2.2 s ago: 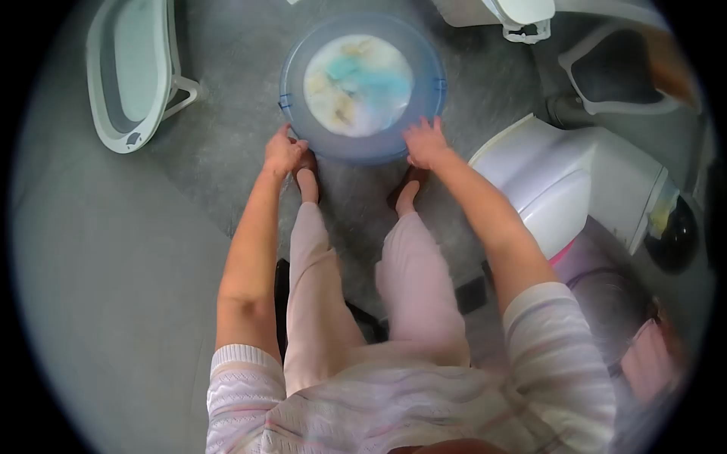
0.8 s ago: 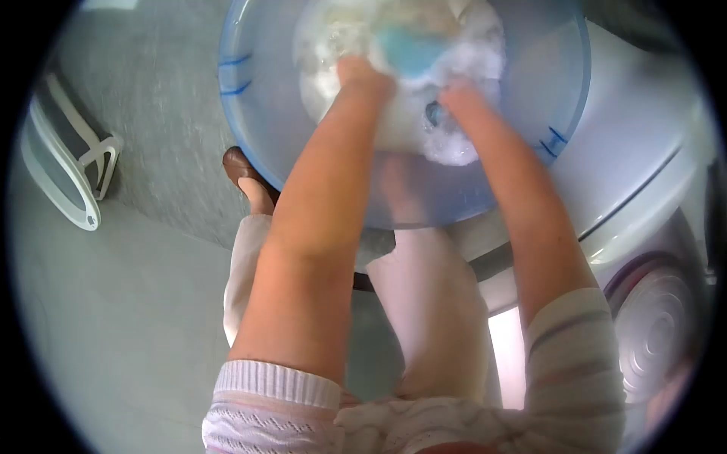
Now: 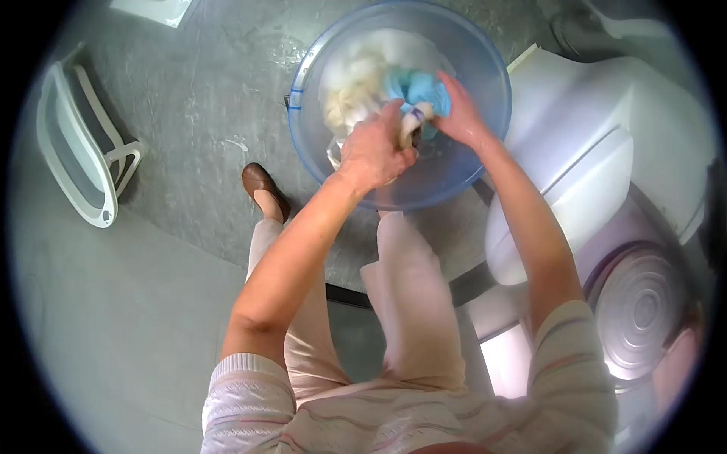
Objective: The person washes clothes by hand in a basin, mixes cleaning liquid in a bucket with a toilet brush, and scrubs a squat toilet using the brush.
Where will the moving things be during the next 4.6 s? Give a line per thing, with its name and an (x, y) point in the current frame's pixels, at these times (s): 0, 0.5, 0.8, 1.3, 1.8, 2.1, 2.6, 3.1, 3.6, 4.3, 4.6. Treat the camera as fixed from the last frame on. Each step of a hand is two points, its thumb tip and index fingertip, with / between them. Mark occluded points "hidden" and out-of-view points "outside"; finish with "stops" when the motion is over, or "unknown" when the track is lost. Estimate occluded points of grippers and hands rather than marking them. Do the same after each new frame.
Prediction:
bundle of wet blue and cream clothes: (386, 104) (392, 112) (386, 109) (395, 134) (395, 134) (395, 134) (395, 134) hidden hidden hidden hidden
left hand: (410, 155)/(399, 104) (379, 132)/(371, 125) (372, 120)/(367, 114) (399, 160)/(403, 146) unknown
right hand: (429, 117)/(439, 73) (400, 110)/(403, 90) (404, 110)/(407, 87) (400, 154)/(384, 135) unknown

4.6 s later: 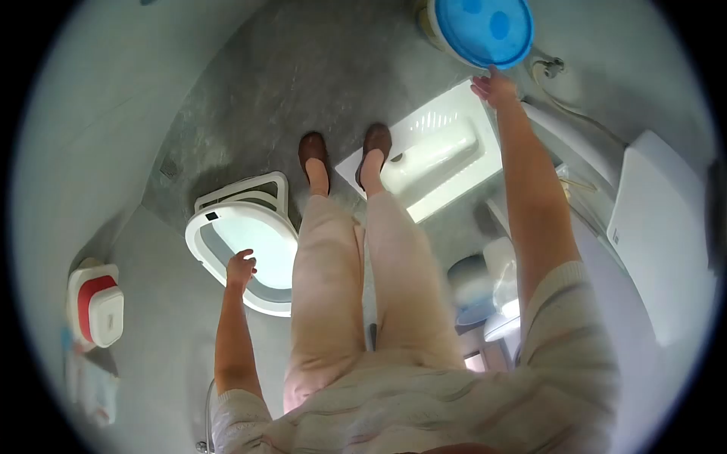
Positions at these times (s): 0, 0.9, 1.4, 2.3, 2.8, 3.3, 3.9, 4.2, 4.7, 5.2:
white bucket with blue and yellow label: (460, 27) (390, 71) (413, 75) stops
round blue bucket lid: (483, 25) (413, 72) (492, 32) outside (473, 16) (501, 2) (535, 13) stops
left hand: (254, 261)/(252, 251) (256, 257)/(256, 247) (259, 265)/(259, 257) (275, 276)/(276, 270) (279, 280)/(280, 276) (276, 277)/(277, 273) (236, 265)/(237, 264) (152, 266)/(126, 226) unknown
right hand: (487, 65)/(484, 71) (428, 127)/(421, 128) (546, 55)/(539, 60) (508, 11)/(501, 5) (516, 14)/(508, 8) (545, 18)/(531, 3) (479, 218)/(480, 198) (517, 272)/(519, 252) (547, 295)/(549, 276) (531, 308)/(529, 307)

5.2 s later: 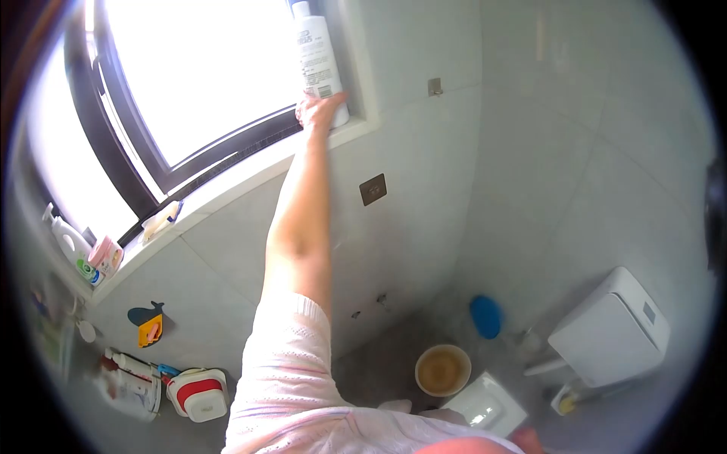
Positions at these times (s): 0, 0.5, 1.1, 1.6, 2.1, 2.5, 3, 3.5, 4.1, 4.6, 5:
white bottle of toilet cleaner: (319, 66) (382, 155) (412, 363) (412, 376) (413, 387) (400, 386) (386, 396) (404, 394) (416, 396) (417, 401) (412, 402)
left hand: (345, 98)/(313, 94) (387, 221)/(391, 186) (379, 389)/(413, 380) (376, 381)/(416, 402) (374, 389)/(410, 408) (361, 396)/(393, 395) (372, 406)/(373, 401) (400, 400)/(393, 401) (416, 403)/(411, 405) stops
right hand: (513, 434)/(513, 436) (530, 356)/(529, 359) (454, 327)/(439, 307) (473, 337)/(455, 324) (474, 353)/(468, 350) (460, 340)/(446, 332) (497, 429)/(492, 421) (501, 445)/(498, 439) (502, 446)/(499, 441) (501, 443)/(497, 438) (500, 440)/(497, 435)

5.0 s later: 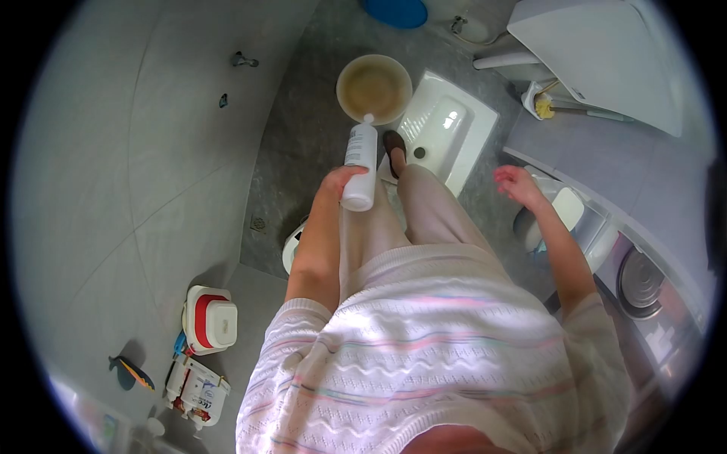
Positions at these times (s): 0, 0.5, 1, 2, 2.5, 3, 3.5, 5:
white bottle of toilet cleaner: (360, 165) (363, 158) (370, 160) (363, 170) (362, 166) (356, 171) (353, 170) (261, 253)
left hand: (366, 169)/(364, 169) (368, 161)/(367, 163) (376, 165)/(375, 163) (371, 174)/(367, 174) (370, 169)/(368, 169) (363, 185)/(357, 176) (363, 207)/(359, 163) (245, 199)/(251, 154)
right hand: (503, 183)/(495, 174) (507, 178)/(497, 169) (506, 180)/(496, 170) (494, 171)/(485, 163) (494, 170)/(484, 160) (483, 169)/(474, 161) (393, 128)/(396, 105) (485, 158)/(204, 40)

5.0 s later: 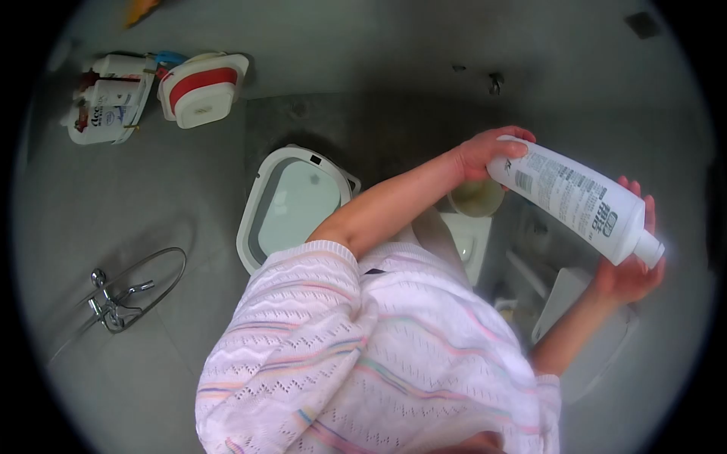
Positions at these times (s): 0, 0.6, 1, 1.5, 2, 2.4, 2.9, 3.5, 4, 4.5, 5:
white bottle of toilet cleaner: (574, 201) (706, 188) hidden hidden hidden hidden hidden hidden hidden hidden hidden
long-handled yellow sponge brush: (544, 337) (544, 337) (544, 337) (544, 337) (544, 337) (544, 337) (544, 337) (544, 337) (518, 355) (508, 342) (521, 308)
left hand: (522, 150)/(532, 144) (616, 235)/(644, 176) unknown

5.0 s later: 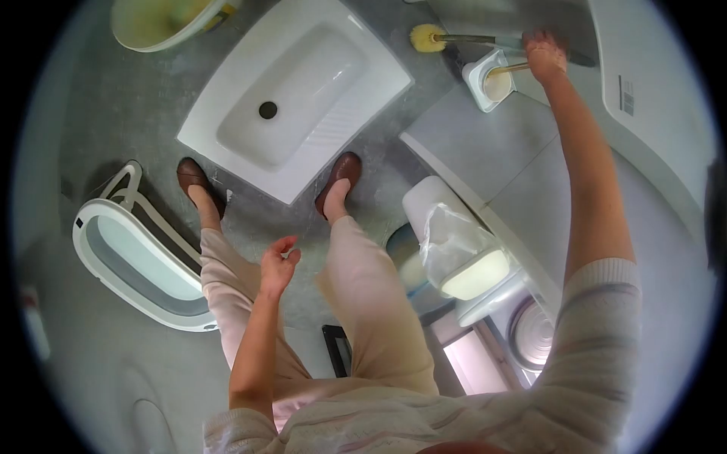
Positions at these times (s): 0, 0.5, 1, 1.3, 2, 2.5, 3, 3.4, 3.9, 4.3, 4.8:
white bucket with blue and yellow label: (170, 19) (170, 19) (146, 39) (132, 53) (102, 87) (107, 111) (124, 104) (121, 125) (112, 135) (116, 121) (129, 114)
long-handled yellow sponge brush: (500, 42) (485, 25) stops
toilet brush with gold handle: (510, 69) (517, 68) (517, 97) (526, 116) (270, 88) (197, 80) (183, 63) (154, 61) (171, 43) (183, 55) (155, 51)
left hand: (298, 252)/(293, 240) (296, 240)/(293, 229) (210, 144)/(212, 138) (152, 44)/(163, 43) (91, 98)/(85, 84) (93, 88)/(85, 72) (97, 78)/(95, 57) (95, 104)/(93, 78) (89, 117)/(85, 92) (91, 109)/(84, 89) (97, 96)/(93, 76)
right hand: (536, 48)/(528, 38) (524, 69)/(518, 61) (533, 112)/(536, 109) (538, 139)/(542, 140) (265, 153)/(261, 118) (187, 93)/(193, 84) (164, 83)/(162, 74) (147, 90)/(149, 79) (163, 62)/(164, 54) (174, 73)/(172, 65) (147, 72)/(142, 69)

